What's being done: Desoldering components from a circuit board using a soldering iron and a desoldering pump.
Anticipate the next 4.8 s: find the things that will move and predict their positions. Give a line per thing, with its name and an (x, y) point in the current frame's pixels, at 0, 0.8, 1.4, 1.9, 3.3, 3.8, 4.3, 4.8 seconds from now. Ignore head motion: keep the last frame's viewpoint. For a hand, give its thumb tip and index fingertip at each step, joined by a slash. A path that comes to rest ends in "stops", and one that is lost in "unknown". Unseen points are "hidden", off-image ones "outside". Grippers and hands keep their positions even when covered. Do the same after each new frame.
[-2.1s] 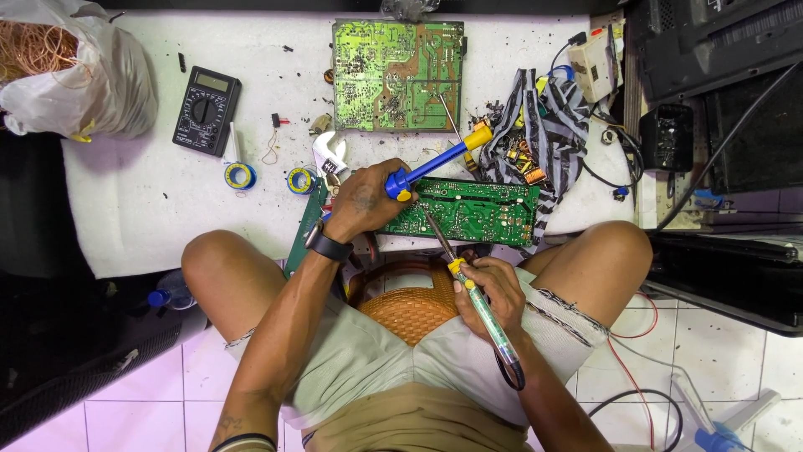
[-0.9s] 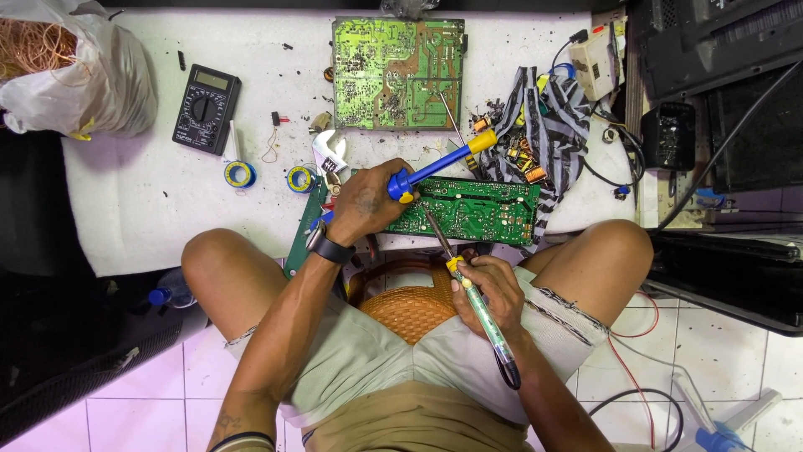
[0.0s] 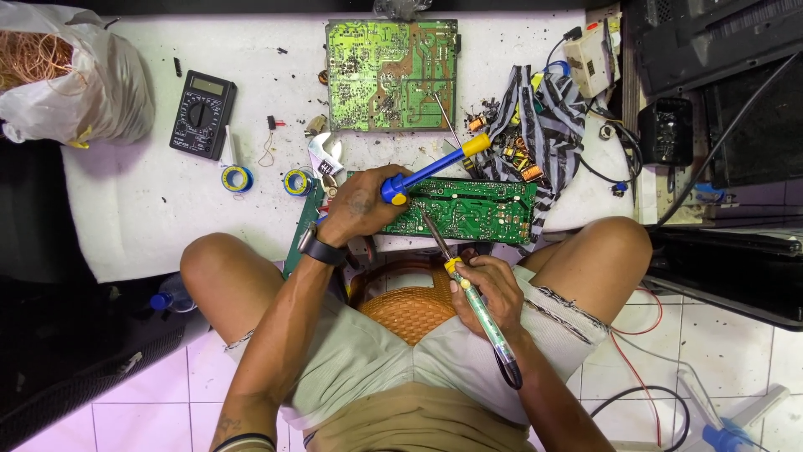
blue and yellow desoldering pump: (399, 187) (394, 251) (393, 265) (383, 223) (389, 193) stops
soldering iron with green and yellow handle: (467, 288) (456, 276) (456, 283) (479, 291) (461, 308) stops
left hand: (406, 208)/(410, 185) (416, 260)/(414, 250) (424, 271)/(421, 262) (409, 229)/(401, 221) (410, 199)/(401, 191) stops
right hand: (454, 282)/(457, 267) (435, 267)/(434, 254) (442, 267)/(439, 265) (462, 279)/(461, 278) (451, 303)/(439, 295) stops

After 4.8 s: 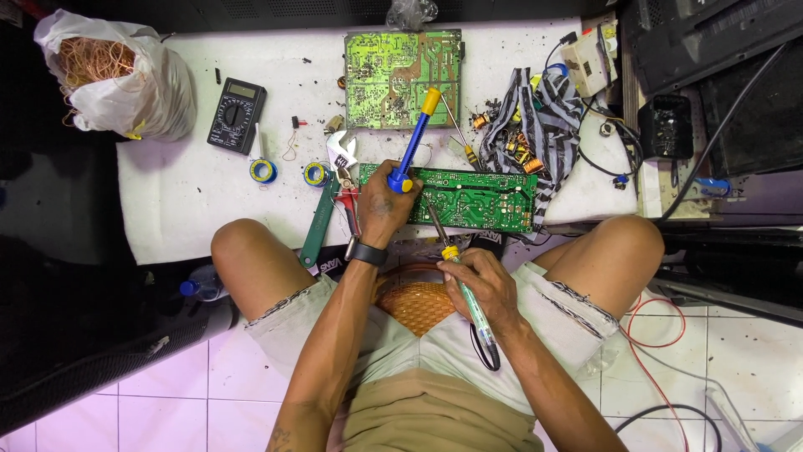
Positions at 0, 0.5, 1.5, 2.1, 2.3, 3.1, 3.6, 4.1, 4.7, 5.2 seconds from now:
blue and yellow desoldering pump: (399, 178) (348, 179) (350, 195) (351, 195) (353, 195) (224, 204) (219, 220) (270, 199) (185, 211) (332, 155)
soldering iron with green and yellow handle: (462, 279) (461, 274) (463, 270) (468, 266) (469, 265) (467, 264) (464, 261) (465, 254) (469, 259) (470, 261)
left hand: (419, 185)/(409, 175) (382, 176)/(368, 166) (377, 199)/(350, 175) (379, 199)/(354, 177) (378, 200)/(354, 176) (244, 190)/(258, 161) (233, 203)/(239, 206) (291, 193)/(287, 196) (211, 204)/(221, 205) (361, 183)/(337, 152)
right hand: (451, 277)/(440, 268) (451, 278)/(449, 258) (454, 271)/(450, 254) (457, 261)/(457, 249) (458, 260)/(458, 247) (457, 263)/(457, 249) (454, 259)/(454, 245) (455, 255)/(455, 242) (457, 257)/(458, 244) (459, 260)/(459, 247)

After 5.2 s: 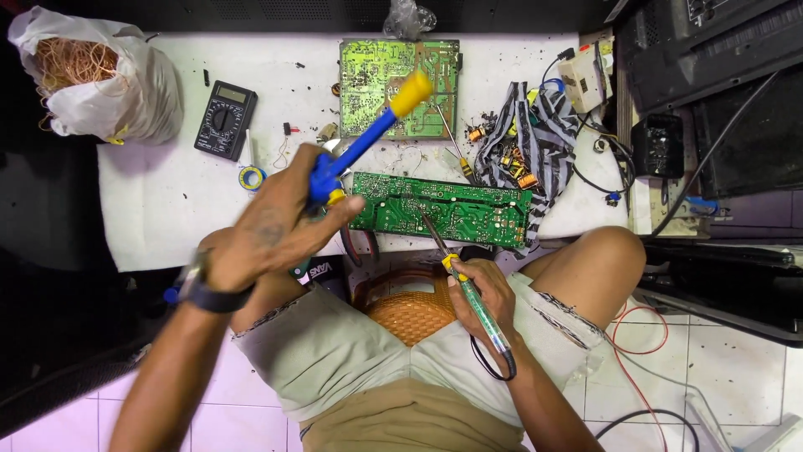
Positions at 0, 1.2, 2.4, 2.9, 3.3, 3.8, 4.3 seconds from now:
blue and yellow desoldering pump: (326, 176) (360, 193) (363, 199) (356, 196) (360, 200) (358, 195) (362, 187)
left hand: (356, 207)/(331, 172) (378, 212)/(368, 173) (382, 220)/(372, 179) (372, 216)/(364, 177) (379, 222)/(369, 179) (362, 214)/(362, 173) (366, 208)/(366, 166)

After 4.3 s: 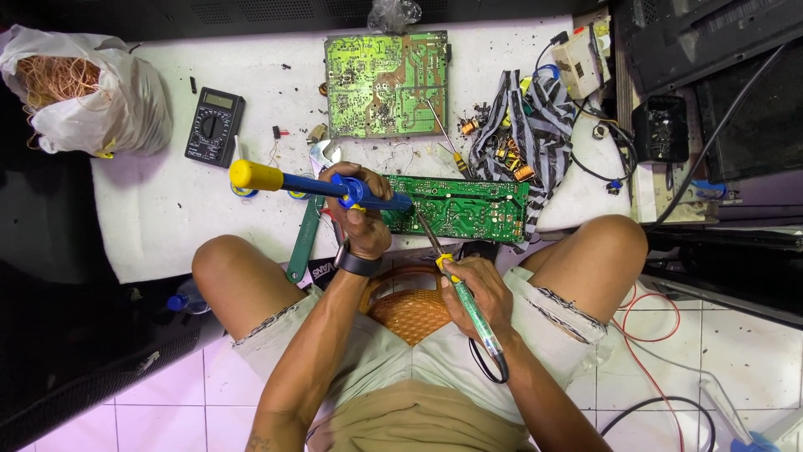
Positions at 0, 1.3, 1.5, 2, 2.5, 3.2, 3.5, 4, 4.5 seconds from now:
blue and yellow desoldering pump: (348, 191) (316, 297) (351, 261) (345, 215) (344, 214) (343, 215) (342, 217) (387, 314) (414, 363)
soldering iron with green and yellow handle: (457, 280) (479, 312) (481, 307) (487, 301) (486, 301) (484, 301) (484, 299) (547, 298) (511, 344)
left hand: (352, 213)/(352, 169) (356, 283)/(332, 275) (384, 252)/(365, 242) (373, 236)/(339, 199) (372, 238)/(338, 204) (373, 236)/(339, 200) (369, 229)/(337, 196) (381, 330)/(386, 306) (442, 376)/(432, 354)
right hand: (446, 280)/(442, 265) (466, 308)/(467, 294) (470, 303)/(471, 288) (477, 297)/(480, 282) (474, 295)/(479, 279) (473, 295)/(477, 280) (473, 295)/(478, 280) (537, 303)/(554, 280) (505, 358)/(505, 327)

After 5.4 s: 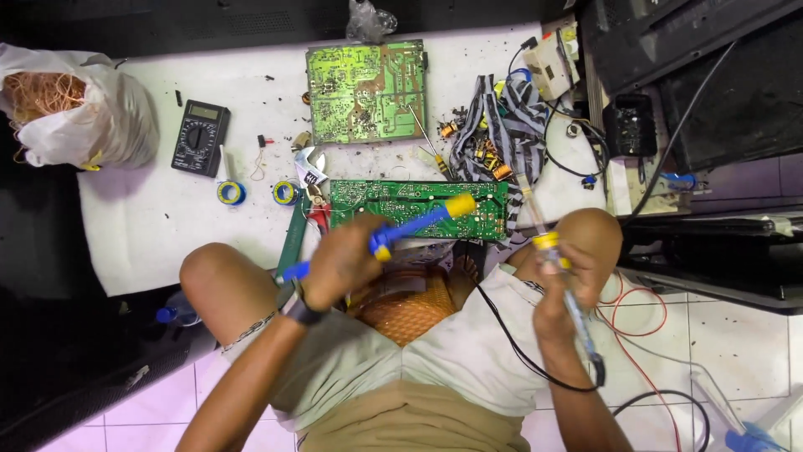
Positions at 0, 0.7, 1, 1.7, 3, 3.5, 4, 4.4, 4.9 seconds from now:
blue and yellow desoldering pump: (376, 241) (377, 184) (380, 184) (379, 171) (383, 174) stops
soldering iron with green and yellow handle: (557, 267) (467, 281) (458, 280) (455, 273) stops
left hand: (383, 265)/(393, 225) (392, 200)/(393, 187) (394, 205)/(393, 187) (392, 193)/(389, 167) stops
right hand: (549, 262)/(562, 247) (455, 278)/(453, 266) (449, 280)/(447, 267) (444, 274)/(443, 260) stops

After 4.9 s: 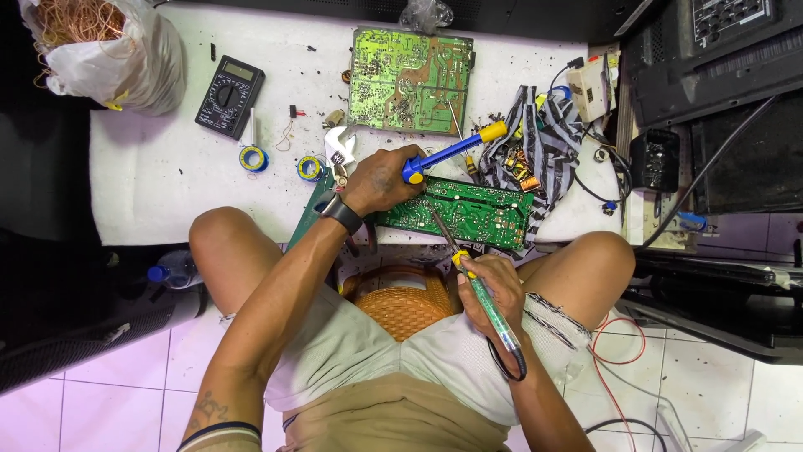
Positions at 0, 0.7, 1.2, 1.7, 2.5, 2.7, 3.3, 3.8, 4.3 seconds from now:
blue and yellow desoldering pump: (414, 169) (410, 169) (411, 168) (408, 167) (206, 214) (234, 210) (169, 203) (365, 122) (411, 139)
left hand: (422, 190)/(422, 165) (417, 191)/(419, 164) (417, 188)/(420, 164) (411, 186)/(413, 164) (225, 209)/(227, 204) (262, 202)/(261, 204) (203, 214)/(204, 203) (384, 138)/(390, 99) (421, 151)/(423, 117)

